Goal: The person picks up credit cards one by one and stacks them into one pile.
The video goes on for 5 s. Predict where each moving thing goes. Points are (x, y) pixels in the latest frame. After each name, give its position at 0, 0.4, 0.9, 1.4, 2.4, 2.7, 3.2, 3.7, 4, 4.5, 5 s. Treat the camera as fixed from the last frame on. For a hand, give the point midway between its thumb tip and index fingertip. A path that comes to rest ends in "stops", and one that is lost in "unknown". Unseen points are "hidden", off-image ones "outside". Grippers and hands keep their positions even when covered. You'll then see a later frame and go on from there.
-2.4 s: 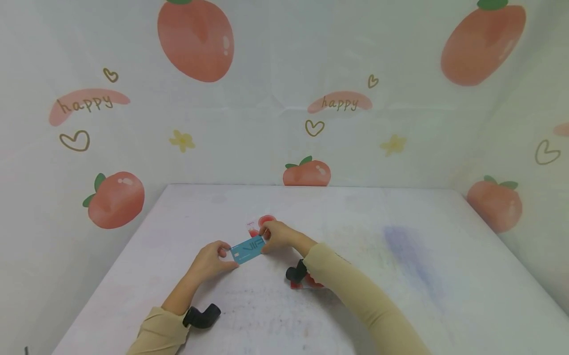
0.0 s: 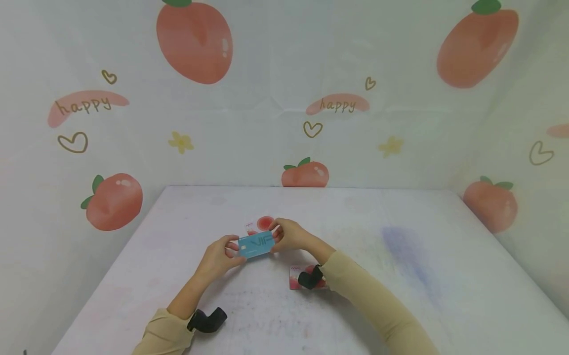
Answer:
blue VIP card: (256, 245) (260, 245) (263, 245) (266, 246) (281, 248) (285, 248) (291, 251) (297, 255) (301, 258) (304, 260) (308, 264)
left hand: (237, 251) (241, 250) (244, 251) (247, 251) (263, 252) (267, 253) (274, 255) (279, 258) (282, 261) (287, 263) (289, 266)
right hand: (267, 243) (271, 242) (275, 244) (278, 245) (293, 249) (297, 250) (303, 252) (310, 256) (313, 259) (317, 261) (320, 265)

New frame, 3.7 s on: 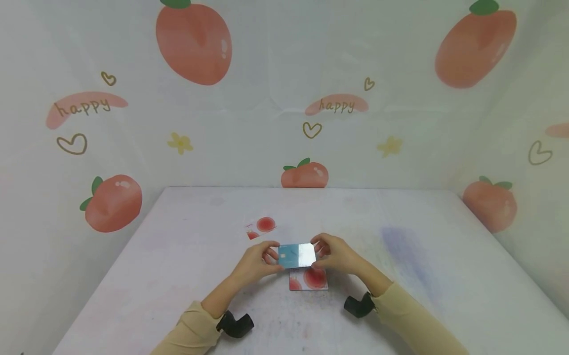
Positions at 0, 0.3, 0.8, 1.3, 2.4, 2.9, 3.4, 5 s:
blue VIP card: (297, 255) (300, 258) (304, 261) (308, 264) (309, 269) (309, 272) (308, 276) (309, 278)
left hand: (279, 259) (282, 262) (286, 264) (289, 267) (291, 272) (290, 274) (290, 278) (290, 281)
right hand: (310, 257) (313, 260) (317, 262) (320, 266) (323, 272) (323, 275) (322, 279) (321, 281)

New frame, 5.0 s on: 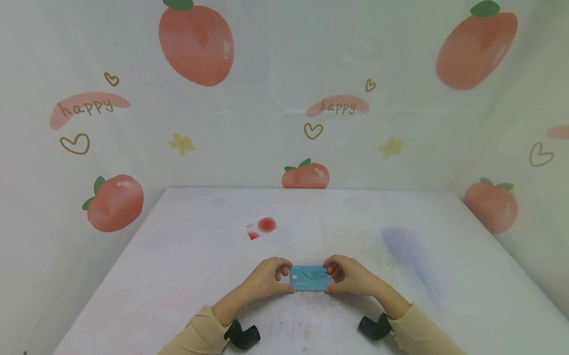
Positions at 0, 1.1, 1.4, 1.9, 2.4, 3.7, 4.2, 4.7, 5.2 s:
left hand: (291, 281) (287, 279) (283, 273) (275, 264) (263, 254) (245, 241) (246, 236) stops
right hand: (322, 282) (323, 281) (323, 279) (318, 265) (308, 251) (274, 229) (270, 226) stops

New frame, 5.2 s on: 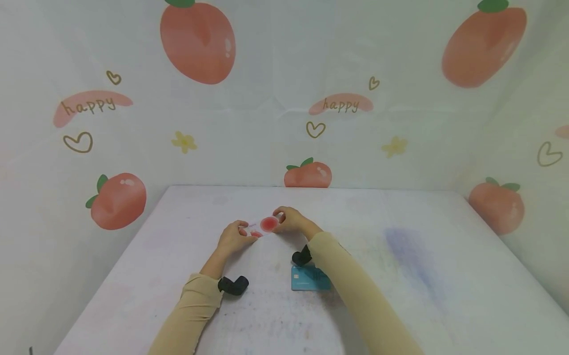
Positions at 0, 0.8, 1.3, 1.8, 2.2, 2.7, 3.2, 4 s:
white card with red circles: (263, 227) (267, 227) (272, 228) (277, 225) (280, 225) (282, 228) (286, 230) (291, 237)
left hand: (247, 233) (250, 232) (255, 231) (261, 227) (264, 228) (266, 231) (268, 234) (273, 239)
right hand: (270, 225) (274, 224) (279, 226) (287, 224) (291, 224) (294, 227) (299, 230) (304, 237)

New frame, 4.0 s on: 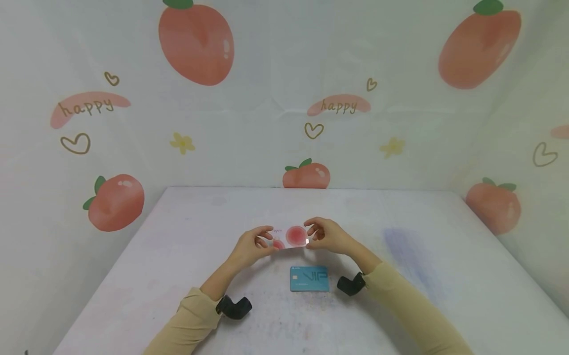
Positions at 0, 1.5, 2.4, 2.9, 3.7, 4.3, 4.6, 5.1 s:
white card with red circles: (290, 238) (302, 249) (306, 258) (309, 263) (310, 271) (309, 274) stops
left hand: (272, 240) (284, 253) (288, 260) (292, 266) (293, 273) (291, 277) stops
right hand: (303, 237) (315, 251) (320, 261) (322, 267) (324, 274) (324, 278) stops

